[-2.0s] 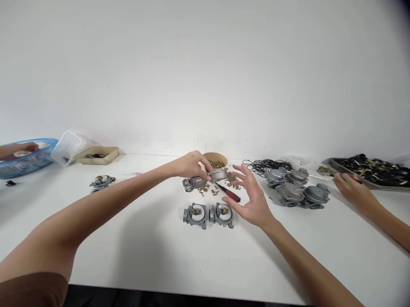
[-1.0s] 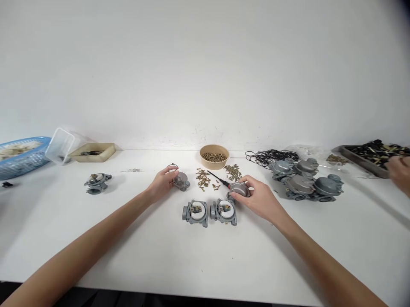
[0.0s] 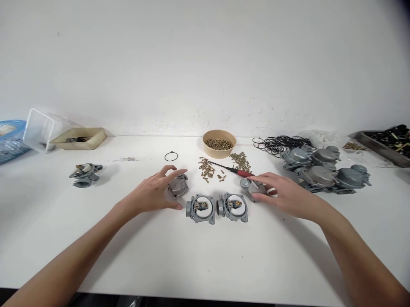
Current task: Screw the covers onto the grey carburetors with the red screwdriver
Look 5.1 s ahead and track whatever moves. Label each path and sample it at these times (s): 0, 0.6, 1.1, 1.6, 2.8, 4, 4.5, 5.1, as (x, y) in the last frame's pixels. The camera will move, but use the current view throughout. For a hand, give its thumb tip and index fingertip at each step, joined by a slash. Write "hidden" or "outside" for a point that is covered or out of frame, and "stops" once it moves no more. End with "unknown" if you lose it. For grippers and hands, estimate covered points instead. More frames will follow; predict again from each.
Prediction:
grey domed carburetor cover: (255, 189) (252, 188) (243, 197) (236, 203) hidden hidden hidden hidden
grey domed carburetor cover: (177, 186) (177, 178) (199, 202) (198, 205) (175, 173) (177, 177) stops
left hand: (182, 204)/(187, 171) (180, 187)/(181, 171) (204, 218)/(214, 193) (200, 220)/(210, 194) (179, 176)/(181, 163) (183, 181)/(184, 167) stops
right hand: (254, 194)/(246, 178) (249, 198)/(243, 182) (243, 206)/(246, 188) (236, 217)/(235, 200) (191, 214)/(197, 214) (200, 213)/(197, 212) (197, 216)/(194, 212) (199, 213)/(197, 215)

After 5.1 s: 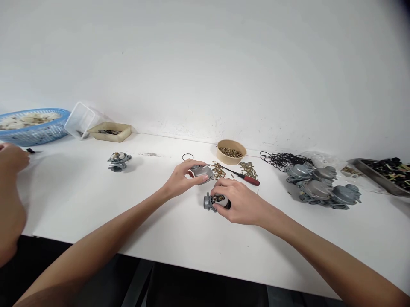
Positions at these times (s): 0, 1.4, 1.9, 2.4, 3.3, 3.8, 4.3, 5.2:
grey domed carburetor cover: (202, 173) (202, 174) (201, 174) (200, 174) (192, 178) stops
left hand: (208, 176)/(207, 167) (208, 178)/(208, 168) (208, 179)/(208, 169) (209, 179)/(209, 170) (214, 208)/(222, 186) (223, 217)/(225, 193) (224, 216)/(223, 192) (208, 181)/(208, 168)
right hand: (218, 203)/(215, 205) (219, 206)/(218, 205) (217, 204)/(219, 204) (219, 205)/(214, 206) (230, 203)/(228, 204) (231, 205)/(227, 206) (230, 204)/(225, 206) (231, 205)/(228, 205)

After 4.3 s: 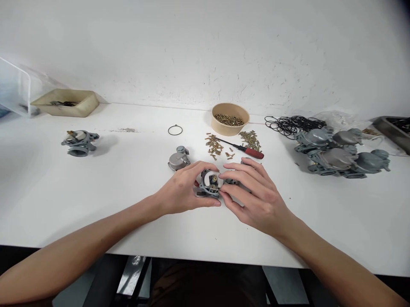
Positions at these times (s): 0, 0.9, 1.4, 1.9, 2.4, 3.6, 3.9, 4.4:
grey domed carburetor cover: (179, 159) (179, 159) (177, 160) (174, 149) (190, 164) (216, 178) (211, 182) (214, 181)
left hand: (220, 203)/(218, 173) (197, 161)/(197, 143) (180, 170)/(189, 156) (181, 161)/(190, 147) (196, 179)/(215, 157) (211, 203)/(207, 160) (208, 200)/(213, 164) (186, 190)/(210, 159)
right hand: (227, 189)/(221, 192) (229, 190)/(225, 190) (224, 187)/(222, 191) (218, 188)/(220, 193) (215, 192)/(217, 194) (223, 188)/(217, 175) (221, 192)/(211, 186) (240, 182)/(235, 174)

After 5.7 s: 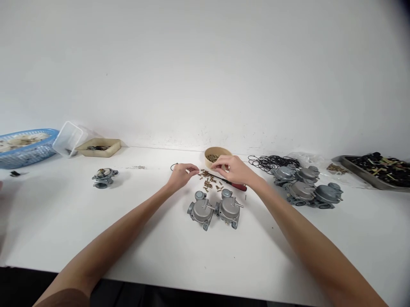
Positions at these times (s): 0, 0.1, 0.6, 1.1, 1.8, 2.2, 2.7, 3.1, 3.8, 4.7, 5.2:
small brass screw: hidden (195, 174) (186, 184) (190, 190) (191, 215) (190, 213) (191, 211) hidden hidden hidden hidden
small brass screw: hidden (214, 174) (210, 203) (209, 204) (211, 206) (210, 208) (211, 208) hidden hidden hidden hidden
small brass screw: hidden hidden hidden hidden hidden hidden hidden hidden hidden (196, 184) (197, 175)
left hand: (199, 172)/(199, 173) (196, 173)/(196, 173) (184, 183)/(188, 181) (189, 191)/(189, 190) (191, 216)/(193, 217) (189, 213)/(192, 213) (190, 212)/(193, 210) (203, 233)/(200, 194) (206, 224)/(204, 196) (195, 185)/(197, 186) (193, 177)/(197, 177)
right hand: (216, 170)/(210, 171) (217, 176)/(212, 177) (210, 202)/(210, 205) (210, 204)/(213, 208) (215, 205)/(217, 211) (216, 206)/(216, 214) (217, 205)/(216, 214) (215, 208)/(215, 217) (213, 208)/(201, 203) (210, 182)/(207, 186) (211, 183)/(207, 186)

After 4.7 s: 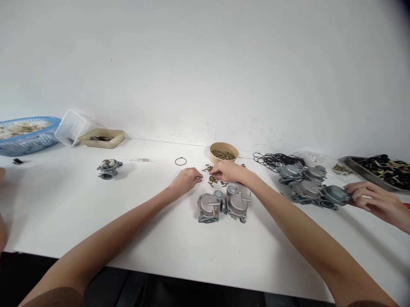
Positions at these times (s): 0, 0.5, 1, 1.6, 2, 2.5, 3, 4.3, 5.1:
small brass screw: (202, 178) (205, 170) hidden hidden hidden hidden hidden hidden hidden
small brass screw: hidden hidden hidden (247, 194) (246, 198) (251, 204) (251, 205) (250, 209) hidden
left hand: (201, 179)/(203, 180) (201, 171)/(205, 171) (231, 210)/(243, 215) (226, 199)/(232, 217) (227, 200)/(231, 216) (229, 194)/(227, 205) (223, 190)/(227, 198) (231, 209)/(244, 192) (242, 224)/(245, 181)
right hand: (217, 177)/(213, 181) (217, 177)/(212, 181) (225, 174)/(219, 176) (251, 196)/(244, 192) (249, 200)/(243, 197) (253, 205)/(250, 203) (253, 207)/(252, 209) (254, 210)/(252, 214) (243, 183)/(240, 182)

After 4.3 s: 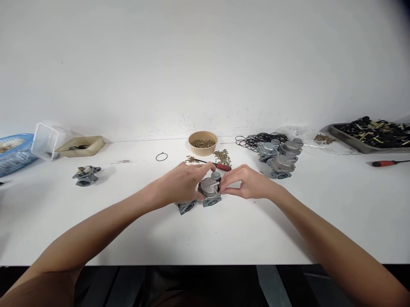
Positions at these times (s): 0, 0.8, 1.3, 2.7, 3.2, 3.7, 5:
red-handled screwdriver: (214, 165) (215, 165) (226, 149) (219, 157) (208, 155) (203, 156) (203, 155)
grey domed carburetor cover: hidden hidden (177, 183) (172, 167) stops
grey carburetor body: (186, 206) (186, 206) (179, 191) hidden hidden hidden hidden
left hand: (202, 194)/(214, 176) (211, 206)/(213, 165) (183, 192)/(190, 170) (209, 203)/(219, 187) unknown
right hand: (223, 192)/(221, 196) (221, 168)/(220, 167) (235, 151)/(232, 148) (233, 160)/(222, 155) (213, 167)/(201, 150) (216, 164)/(199, 148) (215, 164)/(199, 151)

